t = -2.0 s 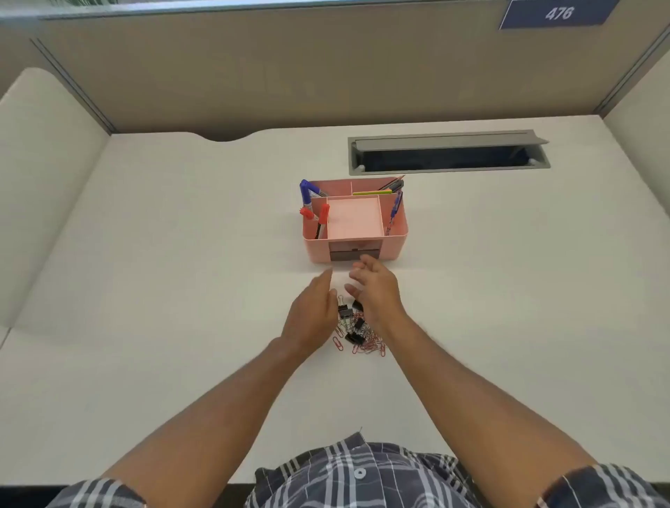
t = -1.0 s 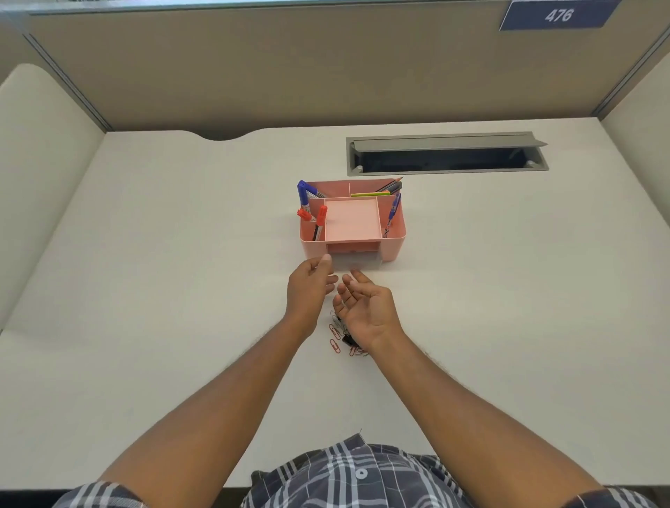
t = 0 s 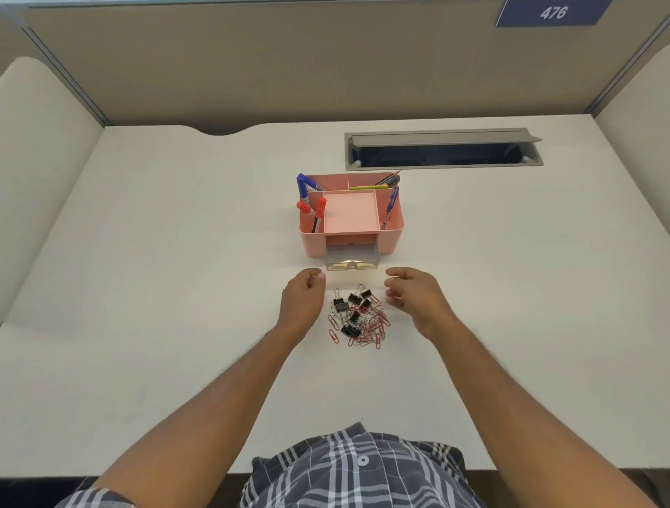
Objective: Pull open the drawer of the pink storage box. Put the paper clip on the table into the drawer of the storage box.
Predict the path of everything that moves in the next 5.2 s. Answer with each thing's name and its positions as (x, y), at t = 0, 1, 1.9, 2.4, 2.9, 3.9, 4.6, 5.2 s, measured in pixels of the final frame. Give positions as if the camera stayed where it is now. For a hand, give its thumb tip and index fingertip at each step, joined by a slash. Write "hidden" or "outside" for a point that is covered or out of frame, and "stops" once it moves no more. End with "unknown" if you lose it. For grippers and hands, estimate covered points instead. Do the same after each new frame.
bunch of paper clips: hidden hidden hidden hidden (365, 302) (363, 243) (353, 255) (353, 255)
left hand: (320, 273)/(327, 276) (322, 307)/(327, 308) (320, 308)/(326, 313) (315, 303)/(330, 301) (315, 305)/(332, 302) (330, 243)/(335, 241) (338, 310)/(335, 306) (336, 314)/(341, 311)
right hand: (389, 285)/(385, 277) (384, 309)/(378, 309) (381, 299)/(377, 301) (384, 302)/(375, 298) (369, 303)/(359, 297) (376, 247)/(370, 240) (370, 299)/(360, 293) (370, 307)/(365, 304)

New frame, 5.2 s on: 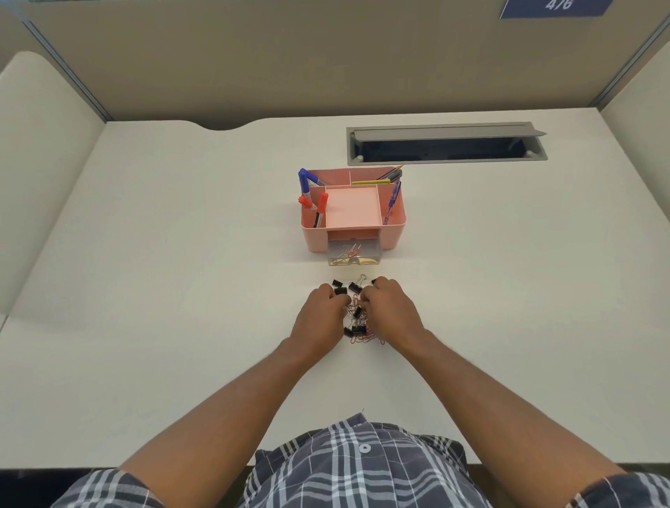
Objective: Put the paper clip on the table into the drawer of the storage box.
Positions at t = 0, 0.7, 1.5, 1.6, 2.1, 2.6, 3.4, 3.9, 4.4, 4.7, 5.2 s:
black binder clip: (355, 287) (355, 287) (355, 287) (355, 287) (355, 287) (355, 287) (351, 288) (378, 289) hidden hidden hidden
left hand: (338, 309)/(343, 306) (343, 318)/(349, 305) (340, 311)/(341, 305) (341, 311)/(342, 301) (339, 306)/(340, 308) (336, 248)/(342, 251) (333, 294)/(338, 278) (323, 292)/(329, 277) (343, 304)/(343, 299) (341, 304)/(345, 301) (340, 298)/(341, 303)
right hand: (371, 302)/(367, 299) (374, 291)/(370, 298) (376, 301)/(373, 301) (375, 300)/(371, 300) (381, 304)/(373, 303) (375, 240)/(368, 244) (356, 289)/(355, 286) (384, 291)/(383, 283) (360, 288)/(359, 285) (365, 291)/(363, 288) (375, 287)/(373, 294)

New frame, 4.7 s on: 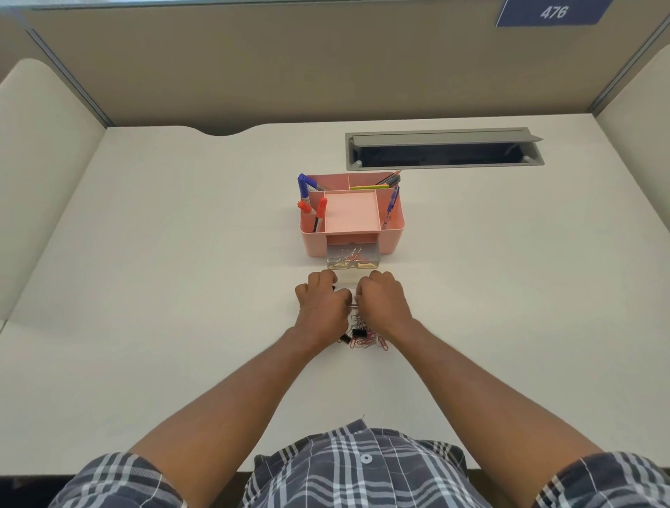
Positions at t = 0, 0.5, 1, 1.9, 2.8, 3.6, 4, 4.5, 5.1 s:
left hand: (340, 308)/(344, 305) (339, 302)/(340, 307) (339, 247)/(342, 248) (334, 316)/(338, 316) (342, 250)/(349, 250) (319, 314)/(318, 306) (318, 313)/(316, 314) (318, 312)/(316, 317) (337, 254)/(343, 251)
right hand: (364, 295)/(362, 293) (374, 292)/(372, 298) (366, 243)/(358, 242) (380, 305)/(377, 305) (371, 246)/(364, 250) (380, 311)/(375, 312) (377, 308)/(371, 311) (379, 300)/(375, 305) (370, 242)/(364, 242)

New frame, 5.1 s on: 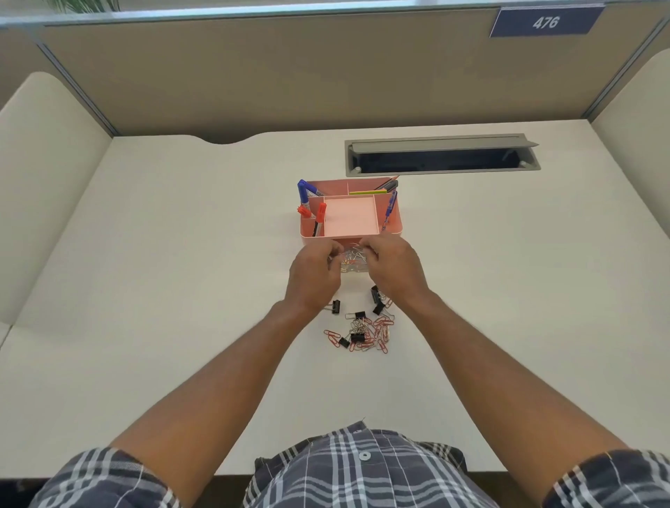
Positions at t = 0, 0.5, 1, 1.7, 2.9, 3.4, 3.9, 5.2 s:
black binder clip: (378, 308) (378, 308) (363, 311) (367, 314) (367, 314) (367, 314) (367, 314) (387, 305)
black binder clip: (360, 315) (360, 315) (360, 315) (360, 315) (360, 315) (360, 315) (360, 315) (328, 306)
left hand: (336, 257)/(342, 254) (348, 321)/(352, 308) (334, 313)/(335, 319) (346, 324)/(343, 324) (328, 320)/(327, 324) (327, 323)/(326, 326) (333, 292)/(336, 293) (320, 309)/(323, 303)
right hand: (368, 246)/(362, 246) (387, 323)/(393, 315) (374, 320)/(377, 321) (400, 302)/(388, 299) (388, 316)/(380, 320) (380, 324)/(377, 330) (379, 285)/(374, 279) (395, 307)/(385, 302)

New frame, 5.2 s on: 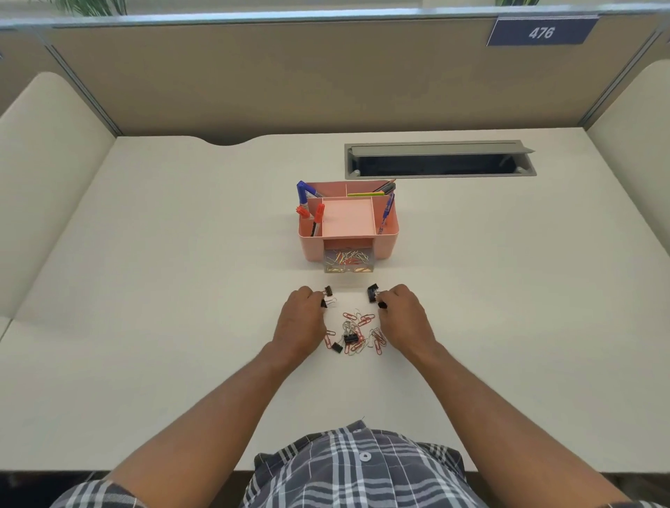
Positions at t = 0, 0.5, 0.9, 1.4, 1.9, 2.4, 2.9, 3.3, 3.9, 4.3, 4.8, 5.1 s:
black binder clip: (351, 338) (351, 338) (351, 338) (351, 338) (351, 338) (351, 338) (351, 338) (351, 338) (355, 340) (355, 314) (370, 302) (388, 303)
bunch of paper clips: hidden hidden hidden hidden hidden hidden hidden (361, 347) (355, 337) (351, 331) stops
left hand: (316, 308)/(320, 303) (343, 322)/(349, 314) (337, 318)/(339, 321) (335, 254)/(340, 256) (346, 309)/(353, 297) (344, 318)/(343, 318) (336, 305)/(341, 305) (335, 248)/(343, 246) (319, 346)/(328, 330) (325, 326)/(329, 330) (322, 323)/(328, 323) (319, 310)/(331, 303)
right hand: (391, 308)/(381, 303) (373, 320)/(370, 322) (374, 321)/(367, 319) (362, 254)/(355, 252) (379, 307)/(377, 313) (376, 324)/(373, 324) (371, 295)/(372, 307) (361, 243)/(350, 239) (358, 344)/(351, 328) (357, 318)/(354, 313) (375, 302)/(367, 303) (388, 303)/(386, 304)

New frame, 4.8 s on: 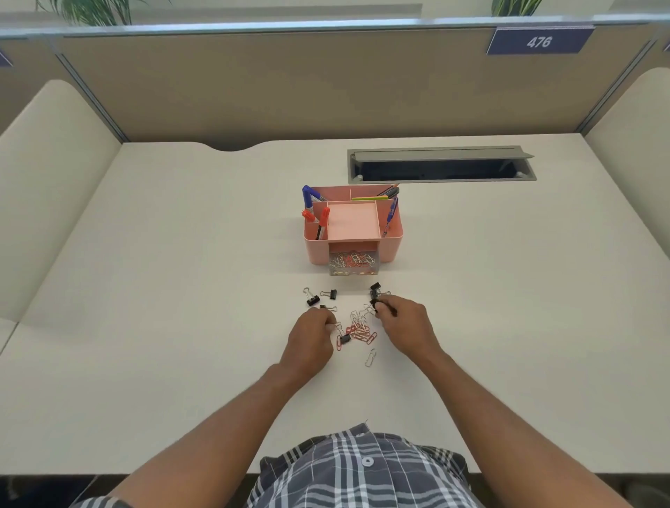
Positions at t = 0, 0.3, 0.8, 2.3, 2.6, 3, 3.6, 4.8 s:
black binder clip: (376, 304) (394, 305) hidden (381, 314) stops
bunch of paper clips: (360, 331) (360, 331) (357, 329) (357, 251) (355, 261) stops
left hand: (327, 325)/(333, 325) (325, 312)/(336, 305) (326, 336)/(329, 325) (339, 251)/(348, 248) (325, 283)/(334, 279) (322, 322)/(333, 315) (332, 327)/(330, 326) (322, 285)/(332, 280)
right hand: (380, 304)/(372, 305) (393, 306)/(391, 306) (362, 325)/(370, 317) (363, 248)/(356, 246) (371, 270)/(360, 268) (377, 331)/(367, 320) (378, 330)/(370, 323) (384, 298)/(375, 299)

